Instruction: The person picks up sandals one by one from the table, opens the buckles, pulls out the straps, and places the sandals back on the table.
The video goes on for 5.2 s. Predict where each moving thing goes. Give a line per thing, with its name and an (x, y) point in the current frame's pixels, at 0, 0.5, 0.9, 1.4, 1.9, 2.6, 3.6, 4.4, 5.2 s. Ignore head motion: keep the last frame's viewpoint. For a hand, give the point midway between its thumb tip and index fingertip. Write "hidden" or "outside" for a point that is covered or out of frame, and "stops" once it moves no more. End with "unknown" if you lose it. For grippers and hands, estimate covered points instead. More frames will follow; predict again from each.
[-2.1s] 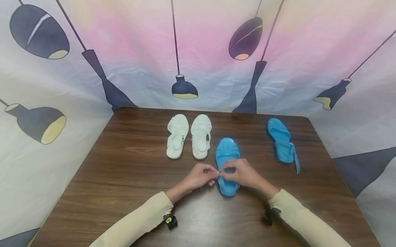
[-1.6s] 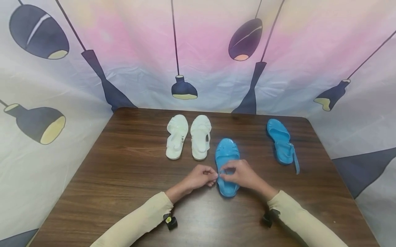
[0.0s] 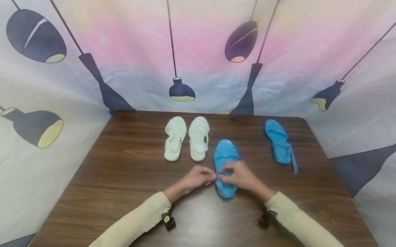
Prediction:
left hand: (212, 178) (209, 179) (212, 178) (210, 179) (212, 177) (211, 179) (212, 172) (214, 169) (215, 166)

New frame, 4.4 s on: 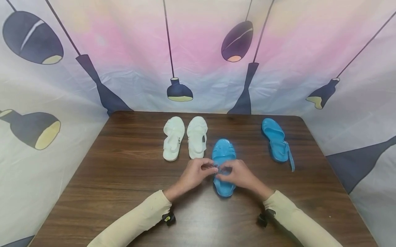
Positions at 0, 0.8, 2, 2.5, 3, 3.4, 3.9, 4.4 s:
left hand: (212, 168) (213, 165) (197, 173) (211, 170) (220, 175) (217, 177) (212, 174) (213, 175)
right hand: (211, 175) (214, 176) (218, 170) (220, 172) (220, 174) (221, 175) (227, 170) (215, 169)

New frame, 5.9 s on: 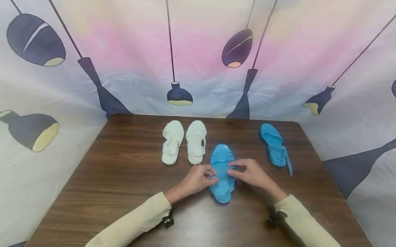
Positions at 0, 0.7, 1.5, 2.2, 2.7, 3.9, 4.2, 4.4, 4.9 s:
right hand: (222, 170) (214, 175) (216, 177) (226, 173) (226, 165) (225, 164) (227, 171) (227, 175) (225, 178)

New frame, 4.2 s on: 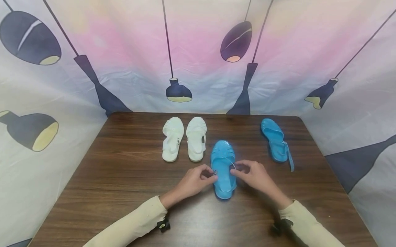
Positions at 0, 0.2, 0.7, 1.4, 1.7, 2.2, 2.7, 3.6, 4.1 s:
blue jelly sandal: (223, 169) (224, 170) (223, 170) (226, 168) (232, 162) (245, 146) (252, 137) stops
left hand: (211, 176) (212, 176) (214, 176) (215, 173) (220, 165) (234, 151) (241, 141) (245, 139) (245, 140)
right hand: (228, 168) (228, 172) (226, 174) (227, 173) (233, 166) (252, 146) (279, 135) (281, 141) (282, 142)

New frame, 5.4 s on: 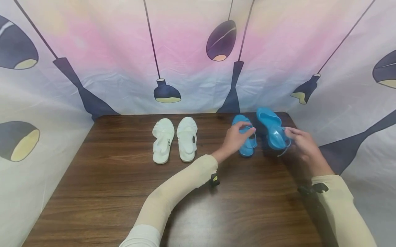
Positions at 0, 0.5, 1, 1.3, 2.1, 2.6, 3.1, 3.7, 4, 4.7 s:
blue jelly sandal: (273, 129) (262, 126) (246, 129) (238, 136) (219, 163) (216, 170) stops
left hand: (249, 126) (257, 125) (242, 133) (231, 139) (212, 166) (209, 173) (207, 176) (217, 170) (220, 172) (218, 178)
right hand: (281, 128) (271, 127) (253, 133) (243, 140) (223, 166) (220, 173) (218, 177) (223, 178) stops

